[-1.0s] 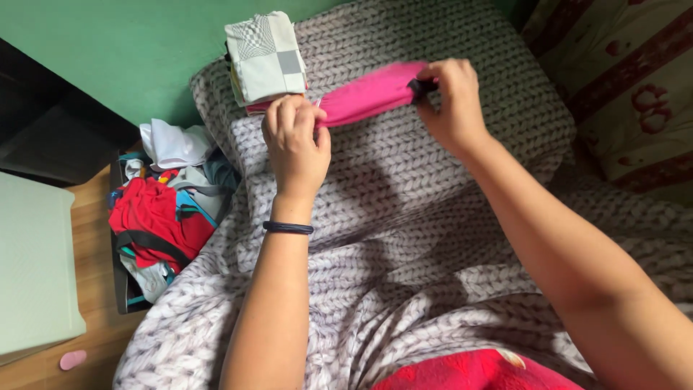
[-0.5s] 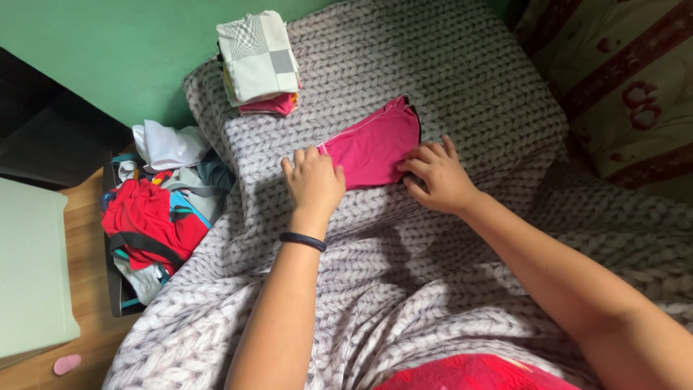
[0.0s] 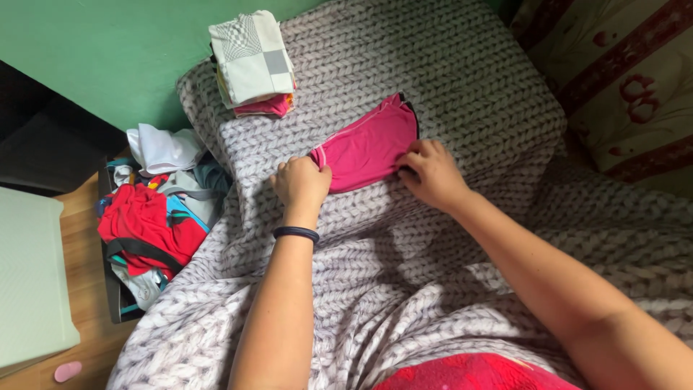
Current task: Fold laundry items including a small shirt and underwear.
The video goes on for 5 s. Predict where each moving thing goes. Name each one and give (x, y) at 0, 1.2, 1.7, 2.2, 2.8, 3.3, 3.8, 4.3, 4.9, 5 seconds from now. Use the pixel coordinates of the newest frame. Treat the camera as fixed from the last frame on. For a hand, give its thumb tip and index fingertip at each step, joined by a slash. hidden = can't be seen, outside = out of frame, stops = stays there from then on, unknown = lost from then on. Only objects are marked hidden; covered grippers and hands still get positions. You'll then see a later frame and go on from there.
pink garment with black trim: (366, 148) (367, 160) (371, 157) (361, 161) (359, 162) (358, 162) (366, 157) (378, 165) (369, 157) (369, 157)
left hand: (326, 166)/(314, 171) (331, 163)/(323, 152) (327, 164)/(315, 143) (302, 159)/(304, 160) (303, 161)/(301, 162) (305, 155)/(294, 152) (359, 174)/(336, 142) (365, 173)/(359, 152) (364, 170)/(337, 140) (362, 169)/(337, 139)
right hand: (404, 176)/(400, 163) (406, 136)/(413, 138) (409, 108)/(412, 111) (394, 104)/(405, 106) (394, 106)/(404, 109) (396, 105)/(403, 99) (411, 122)/(418, 121) (382, 138)/(385, 127) (377, 151)/(394, 120) (369, 156)/(386, 123)

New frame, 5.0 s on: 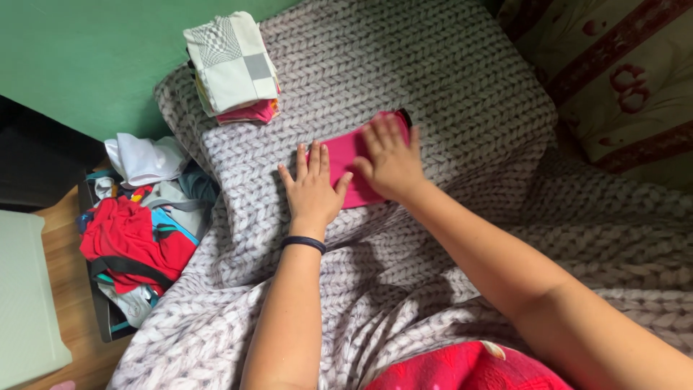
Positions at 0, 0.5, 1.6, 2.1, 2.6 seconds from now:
pink garment with black trim: (353, 163) (363, 160) (370, 172) (366, 168) (380, 158)
left hand: (349, 175)/(323, 146) (337, 175)/(325, 155) (338, 164)/(341, 157) (337, 164)/(336, 151) (393, 185)/(383, 150)
right hand: (357, 162)/(373, 127) (371, 171)/(369, 136) (391, 180)/(405, 145) (392, 215)/(380, 183) (404, 203)/(403, 171)

